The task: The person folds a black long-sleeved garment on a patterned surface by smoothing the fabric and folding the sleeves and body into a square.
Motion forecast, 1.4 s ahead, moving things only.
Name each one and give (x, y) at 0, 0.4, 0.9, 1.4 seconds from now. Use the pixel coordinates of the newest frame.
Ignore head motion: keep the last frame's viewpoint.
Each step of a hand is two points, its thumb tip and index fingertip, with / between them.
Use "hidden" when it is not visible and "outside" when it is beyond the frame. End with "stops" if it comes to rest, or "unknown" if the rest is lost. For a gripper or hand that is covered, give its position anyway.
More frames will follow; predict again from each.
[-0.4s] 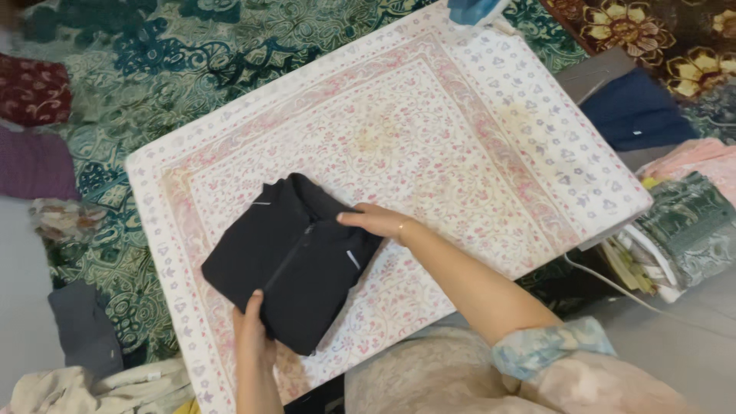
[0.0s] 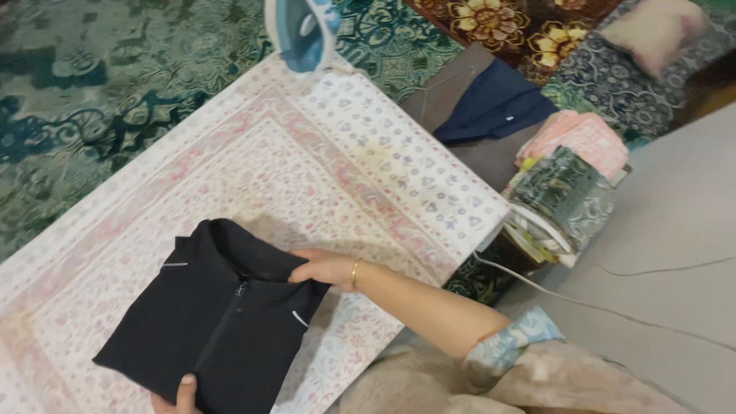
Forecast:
folded black zip-up garment: (219, 322) (408, 197) (533, 159) (533, 186)
left hand: (201, 356)/(165, 350) (357, 205)/(337, 186) (519, 136)/(490, 122) (522, 166)/(497, 156)
right hand: (281, 283)/(279, 256) (483, 178)/(469, 169) (580, 173)/(568, 180) (568, 202)/(563, 202)

